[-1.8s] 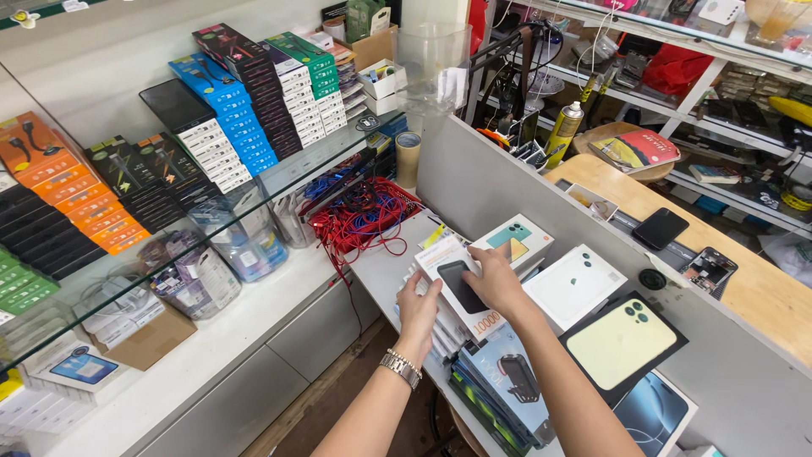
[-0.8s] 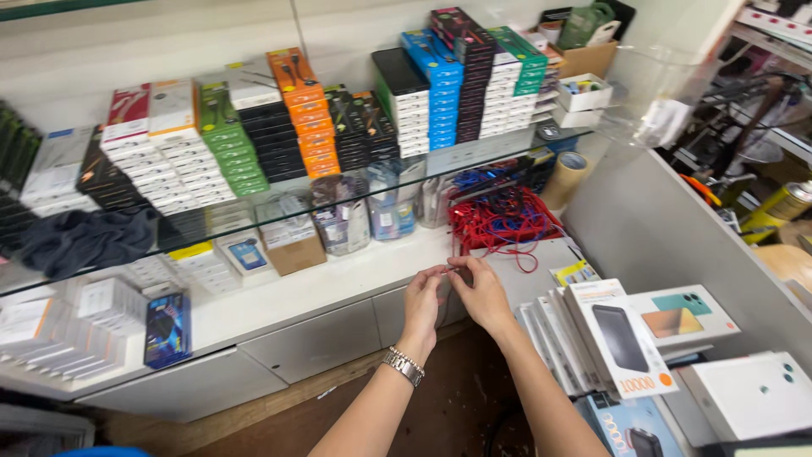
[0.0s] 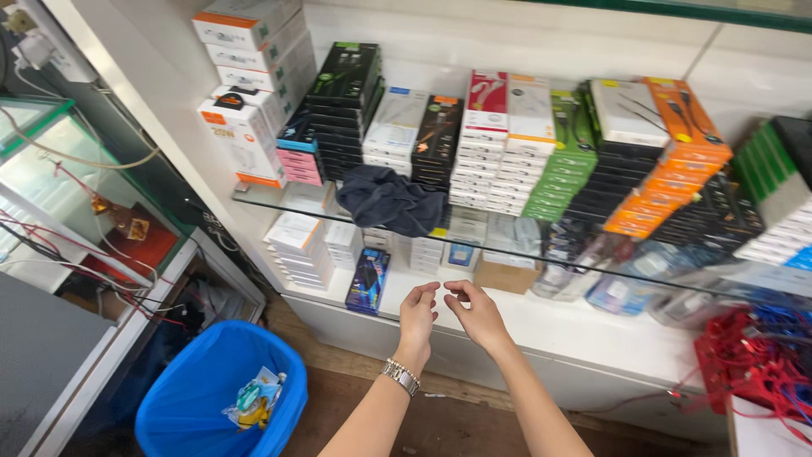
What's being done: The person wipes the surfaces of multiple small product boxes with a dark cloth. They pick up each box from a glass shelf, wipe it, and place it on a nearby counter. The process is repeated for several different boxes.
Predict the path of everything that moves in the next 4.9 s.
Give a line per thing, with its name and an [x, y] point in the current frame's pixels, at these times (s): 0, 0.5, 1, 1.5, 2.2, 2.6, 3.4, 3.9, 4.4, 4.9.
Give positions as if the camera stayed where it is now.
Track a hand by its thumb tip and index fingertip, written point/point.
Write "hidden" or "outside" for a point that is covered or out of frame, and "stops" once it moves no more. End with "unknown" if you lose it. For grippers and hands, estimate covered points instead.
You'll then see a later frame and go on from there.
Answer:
dark grey cloth: [391, 201] [391, 201] [391, 201] [391, 201] [361, 236] [380, 237] [381, 215] [392, 220] [360, 249] [396, 217]
blue-purple power bank box: [368, 281] [368, 281] [371, 281] [371, 281] [338, 264] [356, 272] [329, 236] [363, 260] [323, 242] [318, 256]
left hand: [431, 292]/[439, 287] [347, 288]/[340, 285] [342, 288]/[350, 293] [347, 269]/[358, 275] [345, 270]/[335, 254] [364, 277]/[351, 260] [303, 226]/[312, 219] [332, 253]/[348, 245] [306, 235]/[337, 226] [257, 250]/[294, 236]
right hand: [446, 298]/[447, 287] [378, 290]/[388, 283] [374, 299]/[381, 305] [395, 285]/[392, 284] [355, 233]/[364, 218] [379, 224]/[395, 216] [368, 246]/[389, 226] [390, 214]/[397, 199] [357, 283]/[359, 249] [409, 247]/[402, 208]

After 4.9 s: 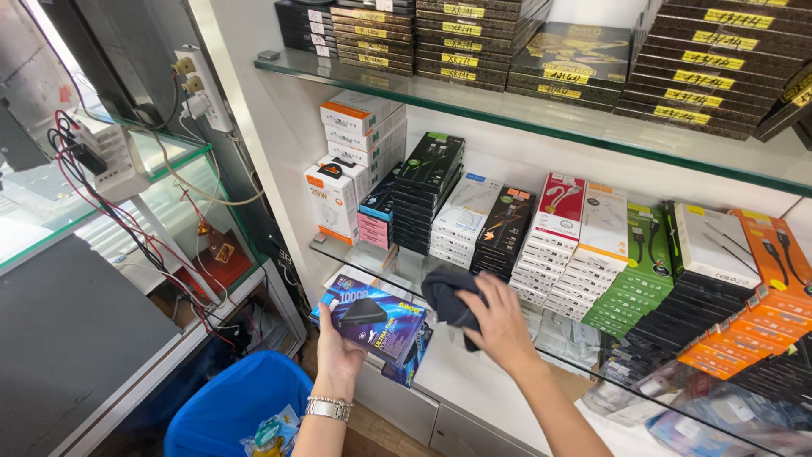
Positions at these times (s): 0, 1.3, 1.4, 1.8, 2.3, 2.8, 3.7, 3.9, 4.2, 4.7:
dark grey cloth: [450, 296] [469, 295] stops
blue-purple power bank box: [372, 319] outside outside outside outside outside outside outside hidden hidden
left hand: [322, 303]/[355, 295] [600, 455]/[609, 456] outside outside outside outside outside outside outside outside
right hand: [460, 331]/[460, 292] outside outside outside outside outside outside outside outside outside

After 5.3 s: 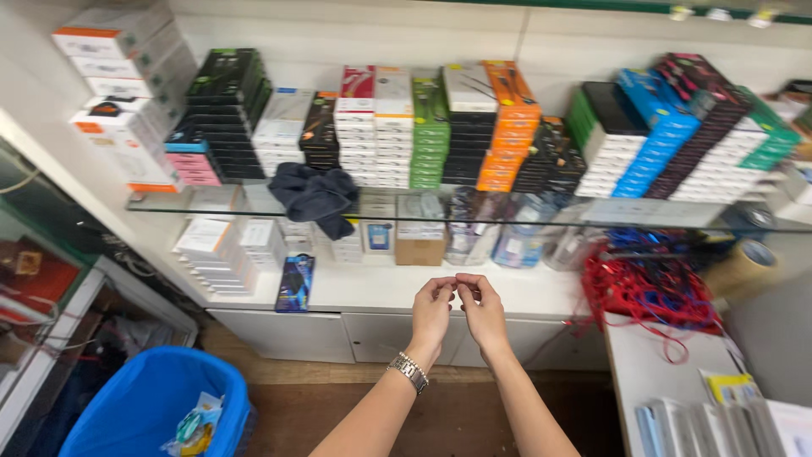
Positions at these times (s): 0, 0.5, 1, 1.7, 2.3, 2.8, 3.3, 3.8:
dark grey cloth: [313, 194] [313, 194] [313, 194] [313, 194] [314, 214] [320, 218] [288, 225] [310, 243]
blue-purple power bank box: [294, 283] [294, 283] [294, 283] [302, 285] [264, 258] [291, 249] [277, 250] [287, 259]
left hand: [448, 287]/[457, 283] [305, 277]/[308, 271] [275, 301]/[273, 305] [283, 287]/[286, 288] [264, 252]/[262, 248] [291, 257]/[284, 243] [239, 233]/[265, 228] [233, 220]/[220, 225]
right hand: [461, 286]/[458, 279] [326, 273]/[325, 270] [320, 291]/[324, 297] [319, 284]/[314, 273] [295, 202]/[303, 188] [306, 205]/[314, 195] [279, 248]/[289, 217] [290, 249]/[301, 222]

